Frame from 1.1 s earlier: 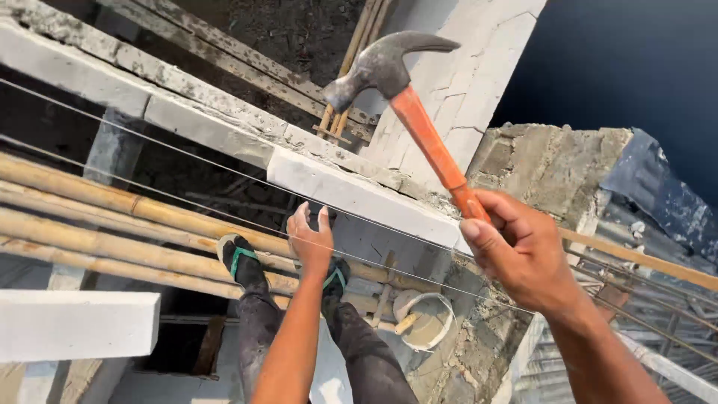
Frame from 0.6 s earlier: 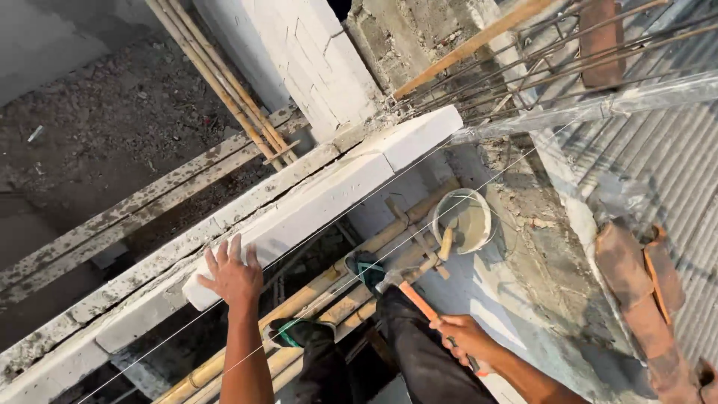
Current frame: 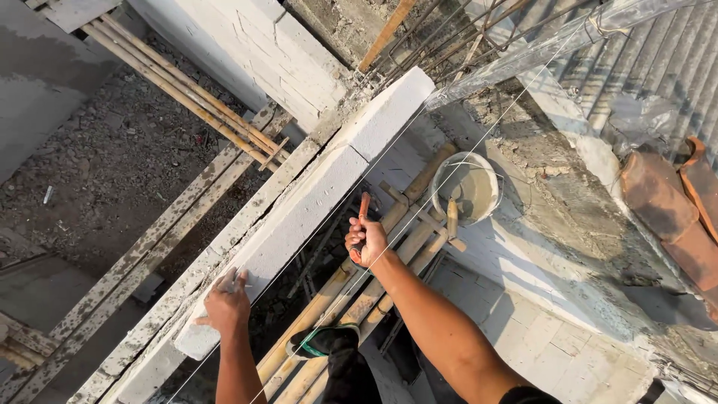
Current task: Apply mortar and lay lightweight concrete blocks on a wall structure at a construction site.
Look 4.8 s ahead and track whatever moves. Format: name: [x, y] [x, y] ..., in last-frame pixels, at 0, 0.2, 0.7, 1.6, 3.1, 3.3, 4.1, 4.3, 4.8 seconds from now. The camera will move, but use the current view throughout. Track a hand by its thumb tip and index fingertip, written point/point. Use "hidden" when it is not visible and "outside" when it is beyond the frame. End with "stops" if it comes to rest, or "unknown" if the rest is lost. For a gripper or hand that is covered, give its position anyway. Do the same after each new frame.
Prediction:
claw hammer with orange handle: [363, 213] [362, 214] [381, 241] outside hidden outside outside outside outside
white mortar bucket: [466, 189] [466, 189] [466, 189] [466, 189] [466, 197] [460, 201] [254, 393] outside outside
left hand: [243, 271]/[233, 269] [242, 271]/[233, 270] [250, 285]/[229, 280] outside unknown
right hand: [362, 215]/[352, 220] [365, 214]/[353, 219] [383, 247]/[376, 254] outside [476, 193]/[487, 195] [462, 207]/[476, 212] outside outside outside

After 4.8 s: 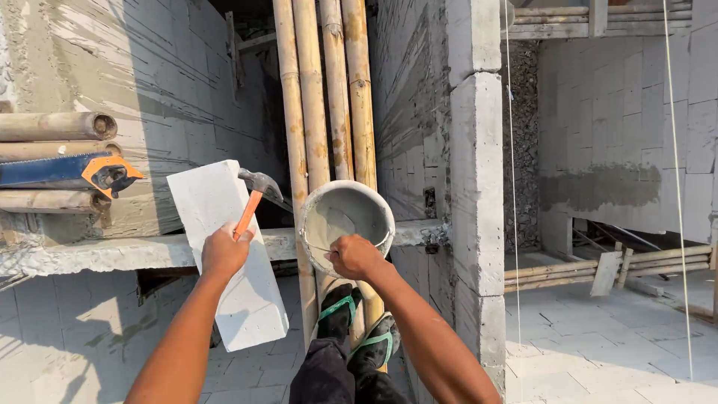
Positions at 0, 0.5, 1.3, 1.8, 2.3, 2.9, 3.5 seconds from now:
claw hammer with orange handle: [247, 214] [264, 203] [273, 307] [311, 132] [321, 113] [305, 139] [305, 139]
trowel with wooden handle: outside outside outside outside [358, 259] [340, 247] [380, 239]
left hand: [253, 230]/[243, 233] [279, 216]/[277, 220] [271, 315]/[268, 301] [307, 146]/[300, 140] [323, 121]/[315, 110] [309, 200]/[312, 195] [324, 214]/[330, 212]
right hand: [332, 256]/[337, 260] [365, 221]/[369, 192] [452, 287]/[458, 273] [378, 307]/[386, 278] [373, 291]/[382, 270] [339, 264]/[354, 255] [379, 252]/[382, 244]

